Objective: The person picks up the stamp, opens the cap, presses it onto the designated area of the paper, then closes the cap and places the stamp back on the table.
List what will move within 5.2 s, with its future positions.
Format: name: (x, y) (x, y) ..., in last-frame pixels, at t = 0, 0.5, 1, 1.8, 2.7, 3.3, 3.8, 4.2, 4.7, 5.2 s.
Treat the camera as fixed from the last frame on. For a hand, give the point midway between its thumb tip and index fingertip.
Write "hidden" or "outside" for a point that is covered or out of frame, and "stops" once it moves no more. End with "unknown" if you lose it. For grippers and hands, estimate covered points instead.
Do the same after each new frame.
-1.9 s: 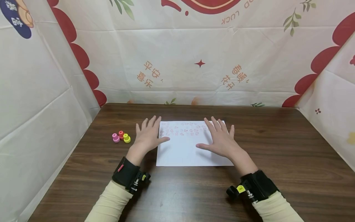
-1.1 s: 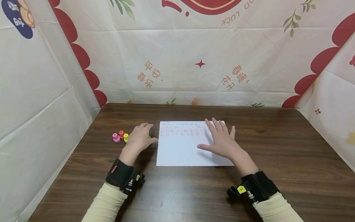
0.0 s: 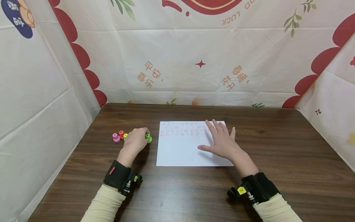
green stamp: (148, 138) (150, 134) (159, 130) (179, 132) (184, 134) (185, 134) (185, 134) (179, 129) stops
green stamp cap: (150, 141) (154, 136) (163, 132) (184, 132) (189, 135) (191, 134) (191, 135) (197, 130) (198, 130) (200, 131)
left hand: (155, 137) (158, 134) (166, 131) (185, 133) (190, 136) (192, 135) (191, 135) (185, 131) stops

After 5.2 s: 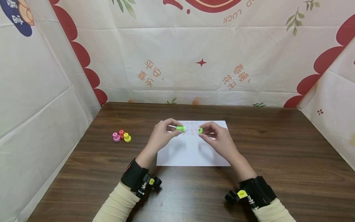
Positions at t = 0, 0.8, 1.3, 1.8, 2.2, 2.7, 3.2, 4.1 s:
green stamp: (181, 128) (184, 125) (189, 124) (196, 122) (201, 121) (204, 124) (203, 129) (206, 131)
green stamp cap: (201, 131) (205, 129) (208, 128) (211, 128) (217, 126) (219, 126) stops
left hand: (187, 129) (190, 126) (195, 124) (202, 123) (208, 122) (210, 124) (209, 128) (210, 130)
right hand: (206, 132) (210, 131) (213, 130) (216, 129) (222, 126) (225, 127) stops

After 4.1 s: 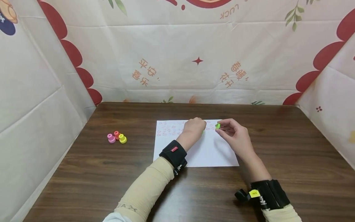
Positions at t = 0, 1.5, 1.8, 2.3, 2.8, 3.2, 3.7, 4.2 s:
green stamp cap: (218, 126) (218, 127) (217, 128) (218, 128) (221, 129) (216, 129) (211, 131) (203, 134)
right hand: (223, 127) (222, 129) (222, 129) (223, 129) (226, 130) (221, 130) (216, 133) (209, 136)

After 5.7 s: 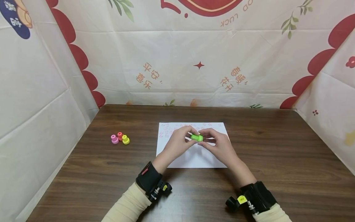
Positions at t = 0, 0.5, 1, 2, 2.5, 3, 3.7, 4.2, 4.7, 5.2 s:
green stamp: (196, 138) (208, 132) (230, 125) (243, 133) (243, 136) stops
green stamp cap: (201, 139) (213, 133) (232, 129) (241, 136) (241, 139) stops
pink stamp: (114, 139) (114, 139) (114, 139) (114, 139) (114, 139) (114, 139) (115, 139) (113, 134) (118, 120) (139, 115)
pink stamp cap: (115, 142) (115, 142) (115, 142) (115, 142) (115, 142) (115, 142) (116, 142) (116, 136) (122, 120) (145, 113)
left hand: (203, 138) (195, 135) (184, 130) (151, 122) (133, 120) (124, 128) (121, 134) (118, 133) (122, 118) (143, 115)
right hand: (205, 138) (216, 133) (236, 127) (249, 135) (249, 138) (250, 139) (252, 136) (253, 133) (251, 128) (237, 123)

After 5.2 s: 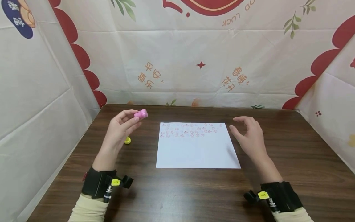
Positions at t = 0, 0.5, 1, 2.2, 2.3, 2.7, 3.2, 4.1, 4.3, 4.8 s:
pink stamp: (140, 115) (167, 121) (184, 128) (178, 127) (179, 127) (183, 126) (189, 122) (209, 120) (210, 124) (210, 129)
pink stamp cap: (145, 113) (173, 120) (189, 129) (207, 130) (208, 130) (210, 130) (218, 130) (227, 128) stops
left hand: (144, 114) (171, 122) (188, 130) (183, 129) (182, 128) (185, 128) (192, 123) (215, 121) (216, 124) (216, 129)
right hand: (238, 123) (223, 123) (209, 127) (212, 131) (212, 131) (214, 131) (223, 131) (232, 130) stops

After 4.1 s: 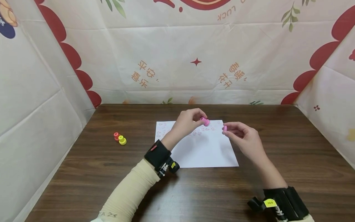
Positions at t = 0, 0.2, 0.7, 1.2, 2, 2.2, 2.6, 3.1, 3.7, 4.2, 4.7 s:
pink stamp: (205, 121) (207, 125) (207, 129) (207, 131) hidden hidden hidden hidden hidden (205, 129) (196, 123)
pink stamp cap: (225, 128) (226, 129) (226, 130) (227, 130) (225, 130) (225, 130) (224, 130) (222, 130) (223, 130) (223, 130) (215, 127)
left hand: (212, 120) (213, 123) (213, 128) (213, 130) (213, 131) (213, 131) (213, 131) (213, 131) (213, 131) (213, 128) (204, 123)
right hand: (229, 129) (230, 130) (230, 131) (231, 131) (229, 131) (229, 131) (228, 131) (227, 131) (228, 131) (228, 131) (220, 129)

